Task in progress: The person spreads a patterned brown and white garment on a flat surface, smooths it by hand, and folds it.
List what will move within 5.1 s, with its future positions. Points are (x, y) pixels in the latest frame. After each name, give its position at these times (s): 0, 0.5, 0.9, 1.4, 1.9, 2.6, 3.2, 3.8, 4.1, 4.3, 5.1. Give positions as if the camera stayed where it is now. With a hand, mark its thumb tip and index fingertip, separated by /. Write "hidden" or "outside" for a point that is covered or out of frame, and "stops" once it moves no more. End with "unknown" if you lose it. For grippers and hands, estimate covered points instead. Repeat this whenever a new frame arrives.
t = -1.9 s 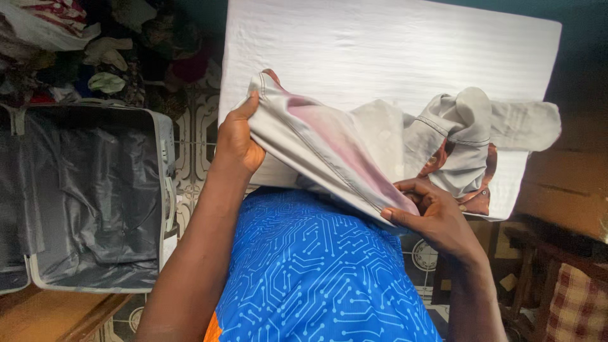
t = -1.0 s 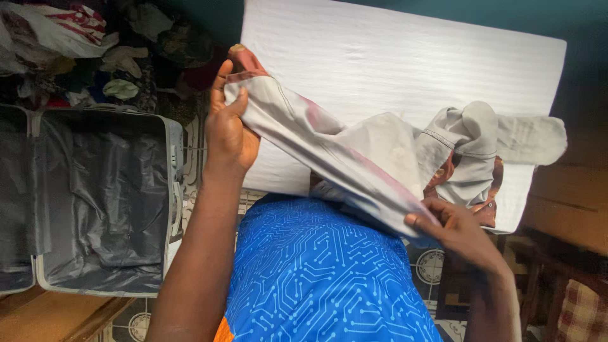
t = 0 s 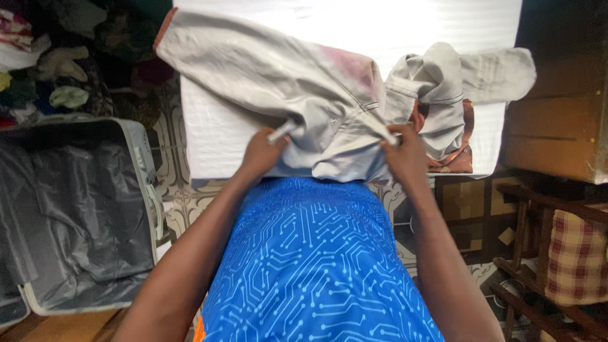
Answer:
brown patterned shirt with white inside: (344, 109) (343, 107) (337, 118) (345, 110) (336, 98) (359, 111) (344, 128) (343, 112) stops
left hand: (288, 140)/(277, 134) (247, 99)/(248, 112) (198, 117)/(206, 123) (188, 92)/(200, 103) (213, 116)/(219, 110) (277, 113)/(270, 87) (233, 108)/(229, 109) (290, 133)/(277, 91) (285, 154)/(259, 100) (281, 161)/(261, 107) (280, 163)/(264, 109)
right hand: (383, 141)/(392, 125) (391, 111)/(410, 88) (387, 181)/(404, 165) (491, 101)/(487, 103) (322, 151)/(332, 131) (355, 139)/(361, 114) (468, 114)/(454, 103) (331, 111)/(329, 106) (327, 105)/(325, 115) (313, 114)/(317, 126) (292, 116)/(294, 131)

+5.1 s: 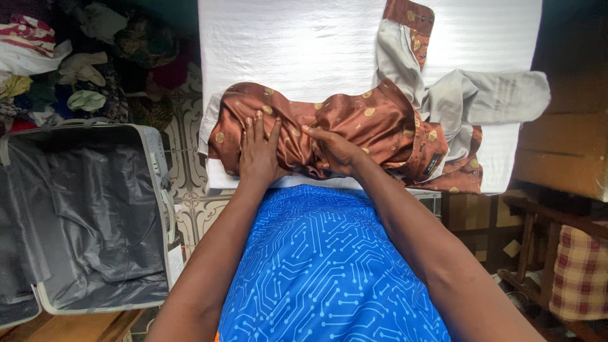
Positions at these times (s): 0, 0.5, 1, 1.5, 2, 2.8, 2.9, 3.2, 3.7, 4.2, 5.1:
brown patterned shirt with white inside: (356, 128) (355, 129) (358, 135) (370, 135) (393, 134) (401, 40) (379, 42) (346, 67) (340, 83) (340, 80) (343, 76)
left hand: (292, 173)/(277, 119) (282, 167)/(278, 118) (284, 171)/(277, 122) (270, 146)/(256, 100) (371, 122)/(375, 118) outside (242, 10)/(213, 22) (259, 149)/(264, 146) (255, 158)/(262, 153) (258, 157)/(264, 150) (257, 151)/(251, 136)
right hand: (306, 128)/(307, 142) (309, 137)/(308, 152) (305, 154)/(306, 150) (403, 164)/(429, 161) (430, 161)/(430, 144) outside (593, 27)/outside (395, 155)/(395, 130) (394, 174)/(396, 145) (400, 168)/(400, 135) (397, 170)/(395, 149)

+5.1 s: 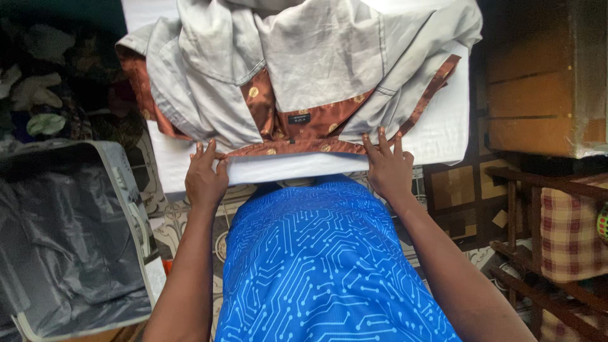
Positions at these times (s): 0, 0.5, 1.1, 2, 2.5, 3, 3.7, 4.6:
brown patterned shirt with white inside: (299, 71) (300, 68) (295, 69) (285, 96) (294, 73) (193, 24) (278, 105) (280, 104)
left hand: (225, 160)/(217, 146) (221, 157)/(215, 153) (225, 156)/(221, 150) (222, 143)/(220, 126) (87, 40)/(79, 41) outside (136, 80)/(118, 81) (262, 83)/(228, 6)
right hand: (370, 158)/(365, 137) (374, 150)/(369, 141) (381, 147)/(383, 141) (362, 150)/(362, 122) (452, 21)/outside (473, 36)/(490, 25) (389, 31)/(396, 33) (314, 44)/(317, 40)

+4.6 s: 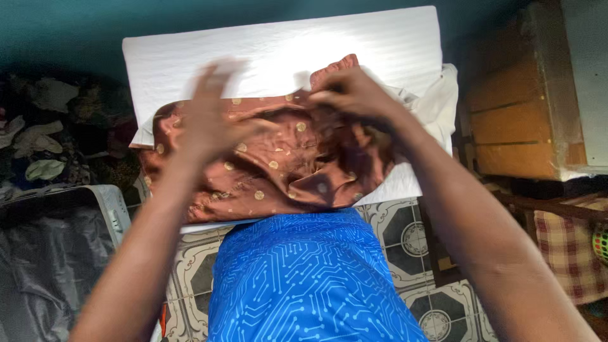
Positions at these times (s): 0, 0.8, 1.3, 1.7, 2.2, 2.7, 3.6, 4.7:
brown patterned shirt with white inside: (285, 152) (276, 142) (274, 144) (241, 129) (313, 122) (304, 127) (293, 143) (288, 174)
left hand: (269, 135)/(239, 70) (165, 121)/(165, 117) (229, 77)/(232, 66) (68, 79)/(71, 84) (168, 64)/(155, 50) (217, 136)/(193, 123) (173, 125)/(201, 134) (171, 198)/(170, 178)
right hand: (317, 99)/(318, 94) (367, 75)/(364, 73) (318, 96)/(303, 57) (423, 66)/(420, 69) (496, 61)/(495, 49) (299, 183)/(299, 144) (351, 158)/(345, 146) (346, 138)/(335, 120)

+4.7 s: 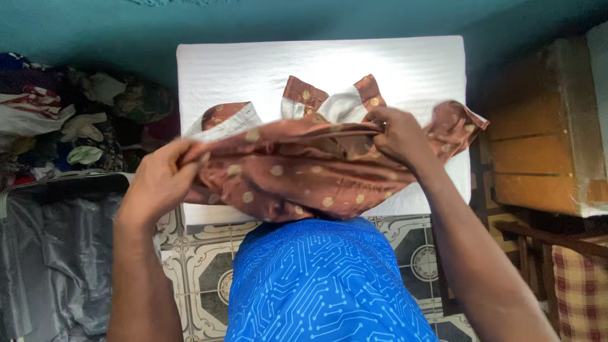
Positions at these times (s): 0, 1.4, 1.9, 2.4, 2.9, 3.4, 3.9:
brown patterned shirt with white inside: (318, 161) (305, 144) (307, 138) (305, 142) (301, 142) (290, 141) (295, 141)
left hand: (212, 165)/(212, 149) (274, 182)/(273, 173) (321, 179)/(312, 162) (319, 168)/(323, 156) (298, 165)/(291, 147) (288, 157)/(274, 147) (305, 168)/(295, 156)
right hand: (375, 137)/(367, 118) (351, 175)/(350, 162) (353, 183)/(354, 172) (334, 170)/(338, 157) (329, 148)/(333, 140) (310, 162)/(314, 151) (310, 166)/(319, 158)

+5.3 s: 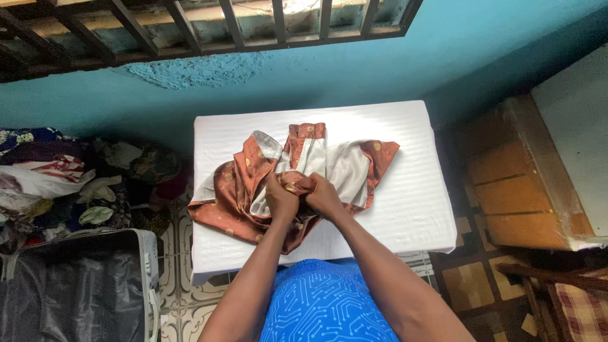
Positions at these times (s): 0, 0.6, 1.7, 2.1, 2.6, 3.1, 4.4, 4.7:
brown patterned shirt with white inside: (290, 182) (290, 183) (293, 185) (298, 180) (293, 185) (299, 169) (291, 187) (295, 185)
left hand: (294, 183)/(281, 176) (295, 205)/(288, 189) (312, 198)/(300, 186) (308, 187)/(291, 183) (298, 187)/(287, 180) (310, 181)/(298, 175) (313, 186)/(300, 178) (310, 190)/(299, 181)
right hand: (309, 190)/(310, 185) (301, 187)/(316, 182) (320, 187)/(329, 179) (321, 193)/(321, 187) (307, 189)/(317, 182) (312, 187)/(321, 182) stops

